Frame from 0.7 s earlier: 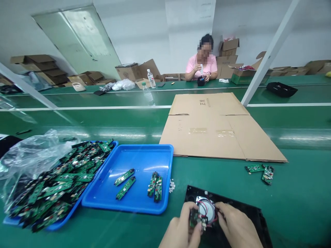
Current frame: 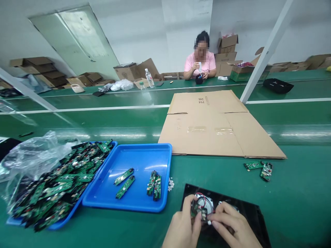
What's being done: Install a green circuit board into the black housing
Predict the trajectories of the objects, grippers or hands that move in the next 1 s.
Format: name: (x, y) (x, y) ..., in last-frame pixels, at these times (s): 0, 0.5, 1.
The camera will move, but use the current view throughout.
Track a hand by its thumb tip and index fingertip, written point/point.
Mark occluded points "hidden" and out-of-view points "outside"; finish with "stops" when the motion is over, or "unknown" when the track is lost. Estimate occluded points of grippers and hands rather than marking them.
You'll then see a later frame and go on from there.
right hand: (212, 219)/(206, 226) (219, 221)/(214, 220) (222, 219)/(216, 214)

